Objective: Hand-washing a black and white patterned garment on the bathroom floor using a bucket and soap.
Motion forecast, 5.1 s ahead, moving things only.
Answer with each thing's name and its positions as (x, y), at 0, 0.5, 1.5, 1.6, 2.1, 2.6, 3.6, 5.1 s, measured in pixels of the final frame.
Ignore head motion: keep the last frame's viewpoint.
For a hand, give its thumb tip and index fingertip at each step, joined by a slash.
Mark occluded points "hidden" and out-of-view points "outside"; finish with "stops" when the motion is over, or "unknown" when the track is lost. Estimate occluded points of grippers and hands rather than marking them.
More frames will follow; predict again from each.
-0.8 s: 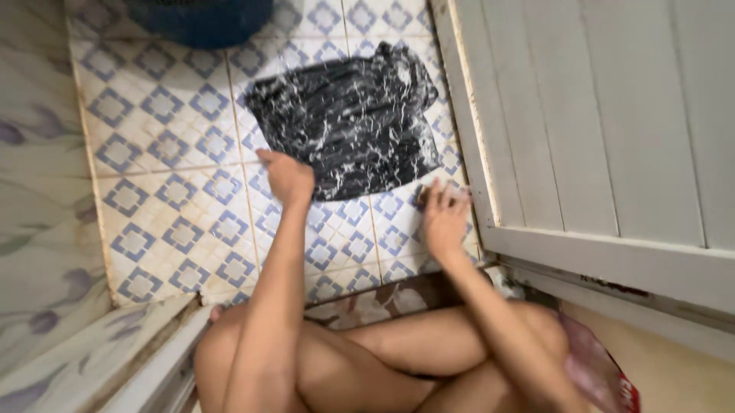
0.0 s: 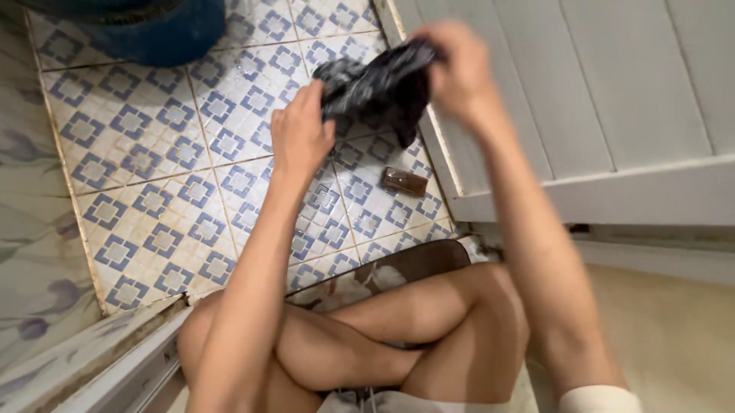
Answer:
black and white patterned garment: (377, 87) (324, 93) (276, 87) stops
small brown scrub brush: (405, 182) (337, 165) (241, 140) (237, 140) (279, 125) (347, 102) (352, 23) (210, 91)
left hand: (328, 121)/(324, 89) (283, 108)/(269, 99) (213, 139)/(200, 114) (215, 145)/(210, 117) (216, 145)/(204, 120) (223, 137)/(211, 112) (233, 115)/(214, 96) (228, 122)/(202, 98)
right hand: (438, 62)/(418, 37) outside (232, 149)/(231, 117) (227, 146)/(230, 116) (263, 123)/(263, 110) (342, 97)/(336, 90) (348, 33)/(345, 10) (214, 92)/(195, 76)

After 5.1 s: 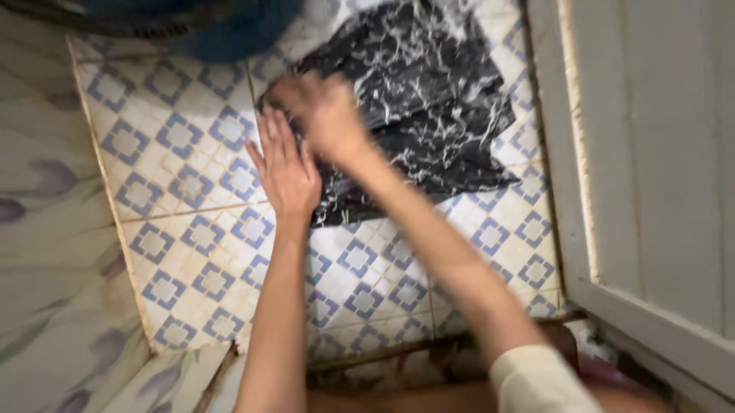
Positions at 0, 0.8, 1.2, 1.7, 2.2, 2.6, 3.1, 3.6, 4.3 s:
small brown scrub brush: (292, 96) (475, 56) (462, 100) (407, 153) (337, 190) (388, 187) (431, 190) (494, 161) (344, 166)
left hand: (308, 153)/(283, 118) (297, 147)/(271, 114) (299, 143)/(292, 110) (297, 135)/(290, 105) (321, 193)/(294, 115) (314, 204)/(298, 118) (315, 208)/(290, 114) (314, 208)/(290, 106) (312, 210)/(290, 115)
right hand: (299, 113)/(280, 90) (477, 63)/(484, 50) (460, 125)/(454, 95) (411, 171)/(412, 149) (360, 212)/(349, 186) (381, 203)/(391, 177) (424, 202)/(443, 182) (482, 183)/(496, 157) (349, 188)/(343, 155)

